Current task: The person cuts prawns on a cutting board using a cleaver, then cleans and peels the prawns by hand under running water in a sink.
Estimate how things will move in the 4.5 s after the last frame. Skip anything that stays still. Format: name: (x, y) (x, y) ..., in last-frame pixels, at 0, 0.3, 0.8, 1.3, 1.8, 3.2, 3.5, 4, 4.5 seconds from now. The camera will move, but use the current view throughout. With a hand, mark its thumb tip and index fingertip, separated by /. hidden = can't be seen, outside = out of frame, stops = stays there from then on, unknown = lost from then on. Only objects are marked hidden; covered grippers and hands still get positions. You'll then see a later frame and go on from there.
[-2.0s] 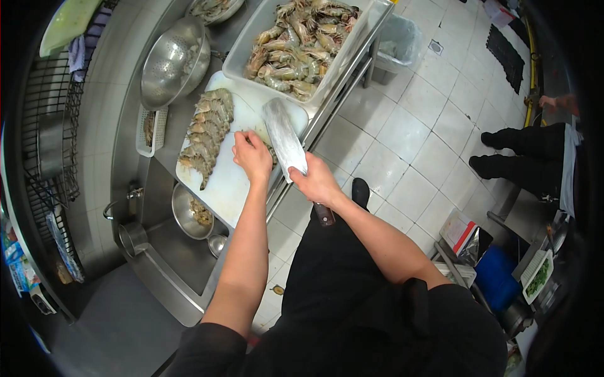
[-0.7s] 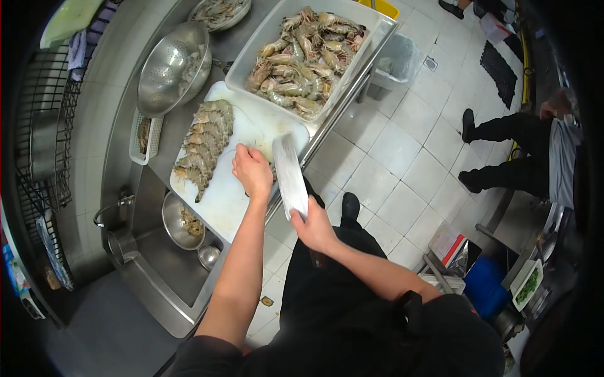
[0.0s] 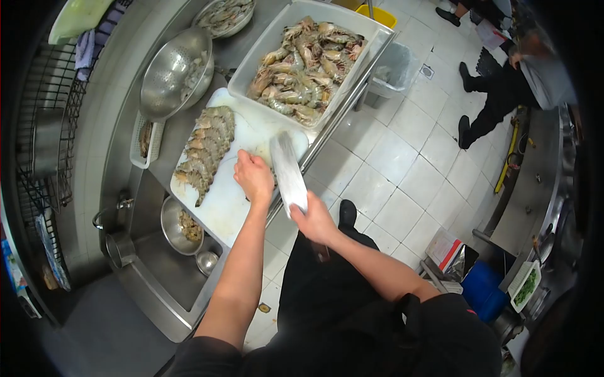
steel cleaver with wooden handle: (292, 186) (288, 186) (282, 183) (281, 195) (281, 231) (306, 165) (297, 156) (295, 155) (305, 166)
raw grey prawn: (271, 173) (271, 175) (267, 174) (267, 171) (266, 168) (229, 149) (218, 94) (211, 107) (227, 104)
left hand: (253, 154)/(251, 156) (253, 154)/(251, 156) (248, 153)/(247, 155) (245, 149)/(245, 153) (243, 149)/(241, 152) (235, 148)/(223, 147) (229, 90)/(220, 89) (225, 96)/(219, 91) (341, 43)/(337, 40)
right hand: (293, 207)/(300, 199) (287, 205)/(294, 197) (282, 200)/(291, 197) (277, 213)/(287, 211) (284, 250)/(294, 247) (329, 186)/(334, 175) (322, 176)/(328, 165) (317, 179)/(325, 170) (317, 182)/(325, 175)

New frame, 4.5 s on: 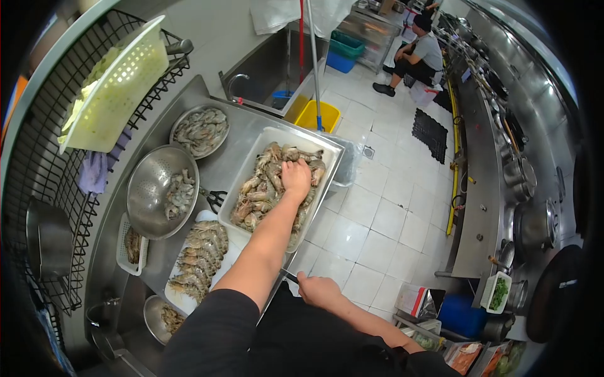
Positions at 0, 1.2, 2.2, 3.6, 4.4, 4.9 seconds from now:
steel cleaver with wooden handle: (289, 276) (297, 286) (284, 280) (285, 290) (276, 315) (322, 306)
raw grey prawn: (295, 164) (256, 270) (266, 280) (269, 278) (259, 271) (254, 266)
left hand: (302, 167)/(299, 164) (246, 277)/(244, 269) (249, 261)/(247, 263) (253, 260)/(250, 262) (240, 256)/(236, 258) (264, 266)/(247, 260)
right hand: (300, 286)/(305, 280) (300, 295)/(300, 294) (289, 291)/(293, 286) (288, 302)/(293, 299) (277, 327)/(284, 326) (331, 319)/(326, 308)

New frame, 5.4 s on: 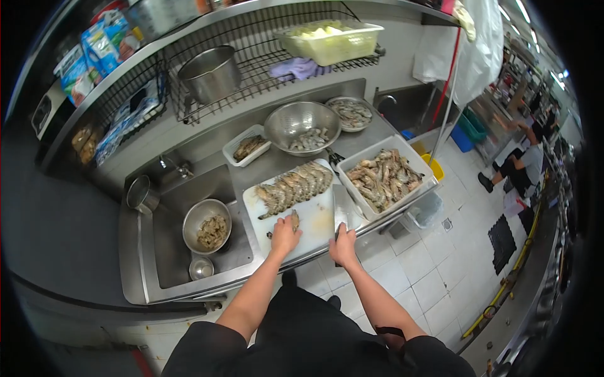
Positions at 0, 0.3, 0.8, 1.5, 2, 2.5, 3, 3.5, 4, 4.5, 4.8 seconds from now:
raw grey prawn: (293, 221) (292, 225) (203, 218) (187, 172) (206, 199) (198, 189) (198, 194) (196, 197) (193, 186) (181, 186) (187, 189)
small white plastic basket: (247, 147) (247, 147) (247, 147) (247, 147) (247, 147) (247, 149) (249, 147) (255, 137) (239, 163) stops
bunch of dark brown prawns: (248, 148) (248, 148) (248, 148) (248, 148) (248, 148) (250, 148) (259, 150) (269, 151) stops
left hand: (298, 230)/(289, 214) (292, 228)/(286, 218) (205, 212)/(206, 211) (191, 168)/(190, 168) (208, 199)/(206, 194) (201, 181)/(201, 184) (199, 185)/(200, 187) (190, 185)/(196, 186) (186, 179)/(191, 176) (177, 179)/(183, 178) (184, 183)/(187, 180)
right hand: (331, 238)/(343, 219) (273, 244)/(275, 239) (92, 284)/(99, 272) (92, 243)/(95, 242) (98, 245)/(103, 251) (237, 167)/(238, 161) (254, 156)/(254, 156) (262, 151)/(260, 149) (242, 183)/(242, 171) (181, 187)/(184, 186) (188, 185)/(191, 184)

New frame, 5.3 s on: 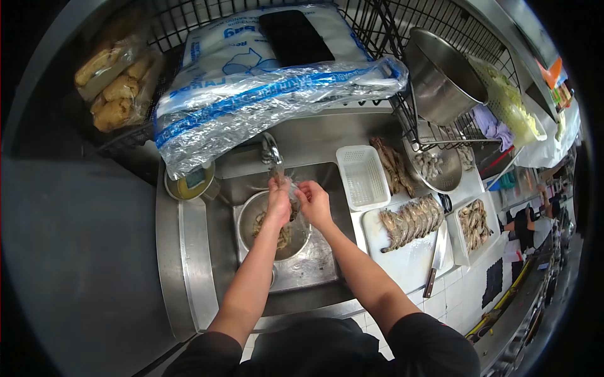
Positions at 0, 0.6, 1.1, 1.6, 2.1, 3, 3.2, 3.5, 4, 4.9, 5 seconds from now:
raw grey prawn: (288, 188) (296, 197) (297, 199) (279, 195) (282, 192) (296, 204) (312, 211) (318, 223) (360, 182) (352, 184) (352, 184)
left hand: (286, 177)/(282, 172) (292, 183)/(292, 179) (298, 187)/(302, 187) (282, 189)/(287, 192) (281, 189)/(283, 191) (295, 204)/(301, 204) (309, 210)/(313, 211) (328, 211)/(328, 218) (352, 178)/(359, 173) (273, 164)/(270, 159) (269, 173)/(269, 166)
right hand: (302, 185)/(301, 185) (321, 189)/(321, 192) (322, 214)/(326, 209) (289, 189)/(283, 186) (288, 189)/(286, 184) (309, 211)/(304, 198) (321, 220)/(320, 203) (332, 228)/(329, 211) (364, 193)/(369, 186) (392, 230)/(393, 220) (390, 232)/(392, 223)

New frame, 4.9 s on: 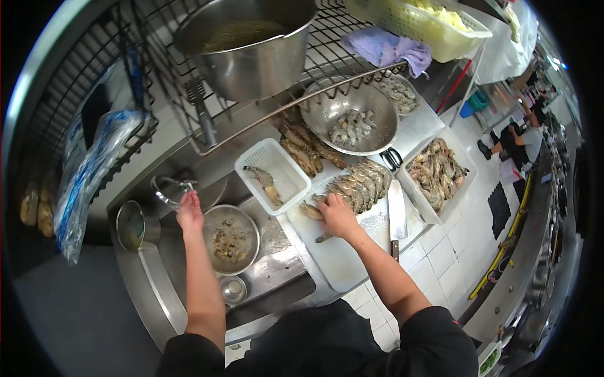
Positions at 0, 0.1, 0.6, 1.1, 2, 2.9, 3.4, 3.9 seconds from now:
raw grey prawn: (319, 214) (317, 213) (213, 223) (196, 209) (187, 213) (200, 217) (192, 216) (189, 216)
left hand: (187, 192)/(185, 188) (185, 202)/(185, 195) (201, 213)/(206, 211) (188, 207)/(190, 200) (175, 205)/(176, 200) (198, 215)/(195, 203) (185, 216)/(192, 214) (182, 212)/(189, 211)
right hand: (322, 215)/(320, 205) (322, 218)/(322, 208) (208, 227)/(207, 215) (196, 209)/(199, 205) (225, 225)/(224, 224) (219, 208)/(218, 209) (195, 213)/(191, 209) (196, 205)/(195, 204)

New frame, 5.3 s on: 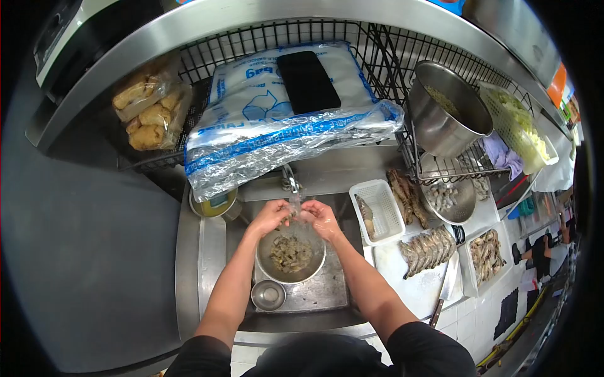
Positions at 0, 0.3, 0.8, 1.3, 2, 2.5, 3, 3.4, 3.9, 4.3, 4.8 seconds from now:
raw grey prawn: (294, 212) (294, 214) (357, 228) (374, 219) stops
raw grey prawn: (411, 258) (411, 258) (411, 258) (411, 258) (403, 260) (304, 210) (299, 216) (306, 208) (315, 226) (297, 218) (295, 219)
left hand: (291, 207)/(293, 209) (291, 208)/(294, 211) (348, 226)/(356, 218) (369, 216)/(379, 210) (372, 197)/(376, 191) (307, 202)/(312, 205) (293, 201)/(300, 199) (304, 200)/(316, 201) (314, 226)/(321, 221) (296, 216)/(303, 218) (292, 215)/(297, 217)
right hand: (301, 210)/(301, 206) (298, 212)/(299, 208) (366, 232)/(369, 226) (377, 231)/(379, 227) (405, 263)/(407, 255) (305, 216)/(310, 205) (306, 212)/(306, 206) (308, 219)/(311, 213) (327, 220)/(324, 210) (304, 217)/(301, 213) (301, 218)/(301, 211)

